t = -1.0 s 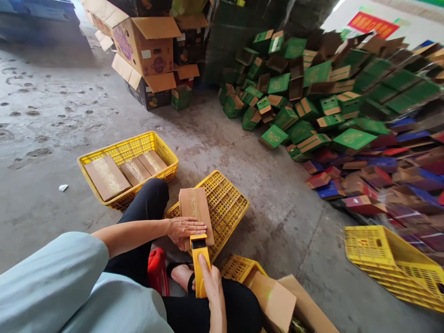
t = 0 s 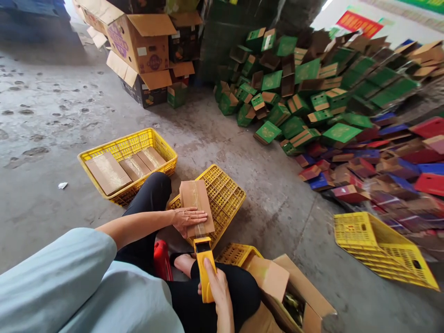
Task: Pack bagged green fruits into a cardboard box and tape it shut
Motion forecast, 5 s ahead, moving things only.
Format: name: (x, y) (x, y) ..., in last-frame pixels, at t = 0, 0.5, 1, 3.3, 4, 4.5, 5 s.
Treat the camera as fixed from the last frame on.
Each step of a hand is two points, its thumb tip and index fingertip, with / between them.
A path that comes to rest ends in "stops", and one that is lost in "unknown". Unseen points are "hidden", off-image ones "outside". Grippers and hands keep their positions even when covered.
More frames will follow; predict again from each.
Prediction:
small brown cardboard box: (196, 207) (197, 205) (199, 197) (201, 243) (206, 224) (206, 219) (206, 220)
yellow tape dispenser: (205, 268) (205, 260) (205, 248) (223, 298) (220, 254) (223, 261) (223, 259)
left hand: (189, 237)/(206, 220) (189, 235)/(206, 218) (196, 233)/(212, 220) (193, 202)/(195, 204) (193, 247)/(219, 220) (192, 238)/(217, 213) (191, 246)/(218, 221)
right hand: (206, 254)/(201, 272) (206, 246)/(202, 264) (207, 234)/(201, 250) (219, 274)/(225, 300) (220, 239)/(219, 259) (224, 247)/(221, 266) (223, 246)/(223, 264)

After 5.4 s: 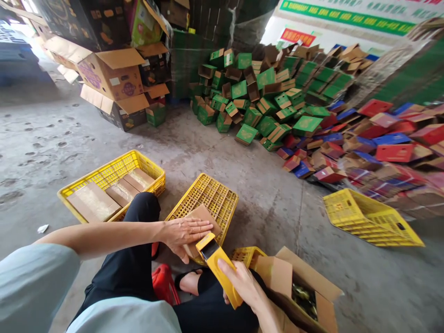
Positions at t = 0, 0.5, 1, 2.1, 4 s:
small brown cardboard box: (200, 231) (199, 231) (197, 232) (200, 229) (190, 234)
yellow tape dispenser: (221, 268) (225, 280) (222, 275) (222, 278) hidden
left hand: (188, 264)/(211, 232) (191, 264)/(211, 232) (191, 270)/(214, 238) (193, 264)/(214, 236) (180, 197)/(182, 209)
right hand: (219, 256)/(220, 275) (224, 269)/(225, 286) (221, 264)/(222, 279) (221, 269)/(220, 284) unknown

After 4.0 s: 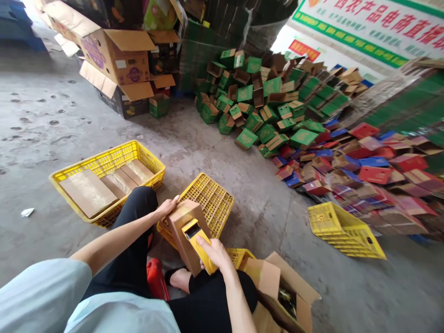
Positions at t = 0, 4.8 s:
small brown cardboard box: (189, 233) (185, 223)
left hand: (182, 196)/(181, 207) (176, 231)/(188, 213)

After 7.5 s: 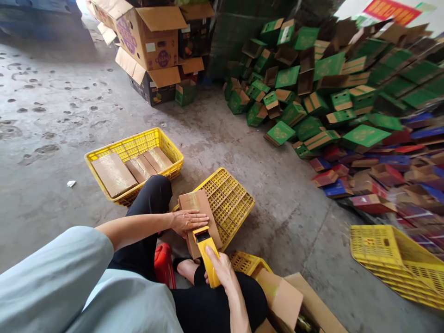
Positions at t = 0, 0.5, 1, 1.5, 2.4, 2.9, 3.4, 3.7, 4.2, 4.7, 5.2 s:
small brown cardboard box: (199, 222) (198, 222) (199, 214) (201, 208) (201, 208) (201, 209) (201, 209) (201, 210) (201, 212) (203, 221) (205, 237)
yellow tape dispenser: (208, 256) (210, 268) (212, 263) (213, 259) (215, 265) (215, 267) (216, 270) (216, 271) (213, 267) (232, 289) (221, 262)
left hand: (188, 239)/(207, 225) (188, 247)/(208, 229) (190, 239)/(208, 227) (193, 232)/(209, 219) (193, 245)/(213, 232) (193, 250)/(214, 235) (194, 250)/(214, 237) (196, 250)/(215, 237) (200, 186)/(201, 181) unknown

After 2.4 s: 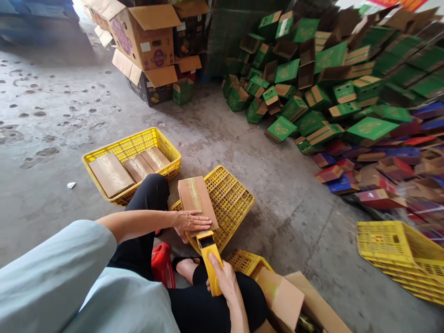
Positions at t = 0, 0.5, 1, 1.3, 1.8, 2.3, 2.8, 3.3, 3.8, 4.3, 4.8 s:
small brown cardboard box: (197, 205) (197, 207) (197, 207) (198, 208) (198, 210) (198, 219) (198, 234) (201, 237) (200, 236) (198, 235) (199, 232)
yellow tape dispenser: (211, 263) (211, 265) (212, 267) (213, 269) (209, 265) (226, 287) (214, 259) (215, 266) (217, 270) (214, 261) (214, 262)
left hand: (189, 243)/(209, 229) (189, 248)/(211, 233) (190, 248)/(211, 234) (192, 248)/(212, 235) (196, 184)/(198, 179) unknown

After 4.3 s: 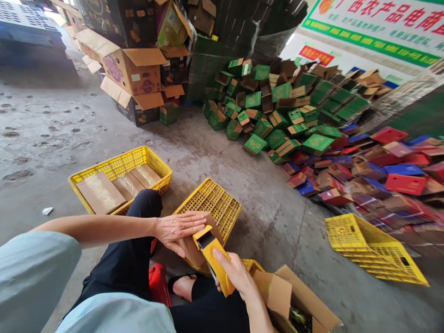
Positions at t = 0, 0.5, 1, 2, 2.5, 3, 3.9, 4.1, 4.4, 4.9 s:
small brown cardboard box: (199, 239) (199, 237) (199, 240) (199, 238) (195, 236) (196, 234) (192, 230) (192, 231) (192, 234) (195, 228)
yellow tape dispenser: (215, 260) (215, 261) (215, 263) (217, 265) (213, 258) (214, 258) (215, 250) (214, 252) (216, 263) (228, 247)
left hand: (185, 257)/(208, 226) (187, 246)/(205, 231) (192, 247)/(208, 234) (193, 240)/(205, 237) (191, 236)/(204, 231) (190, 231)/(204, 230) (194, 224)/(205, 222) (193, 225)/(204, 224) (194, 229)/(204, 229) (212, 212)/(217, 217)
right hand: (214, 247)/(214, 264) (215, 249)/(214, 268) (215, 252)/(215, 268) (215, 253)/(214, 270) (211, 247)/(214, 263) (211, 250)/(213, 266) (216, 236)/(217, 257) (216, 240)/(217, 261) (218, 249)/(220, 271) (237, 228)/(230, 254)

